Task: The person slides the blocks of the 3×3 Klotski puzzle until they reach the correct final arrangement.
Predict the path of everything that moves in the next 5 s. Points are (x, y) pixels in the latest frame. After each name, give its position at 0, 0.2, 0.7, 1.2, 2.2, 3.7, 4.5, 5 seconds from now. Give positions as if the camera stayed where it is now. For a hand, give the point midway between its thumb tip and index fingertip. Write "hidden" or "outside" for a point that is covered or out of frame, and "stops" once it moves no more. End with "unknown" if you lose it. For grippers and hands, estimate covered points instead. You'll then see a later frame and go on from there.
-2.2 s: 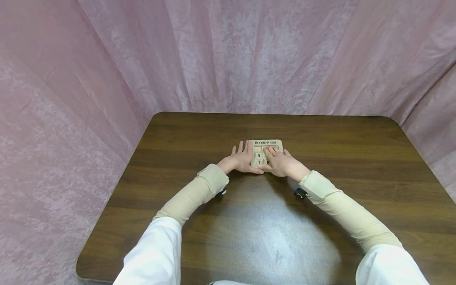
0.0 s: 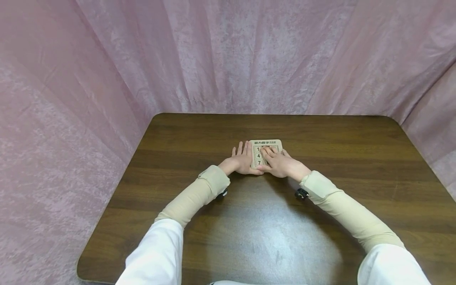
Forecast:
right hand: (257, 157) (260, 157) (267, 155) (266, 155) (259, 156) unknown

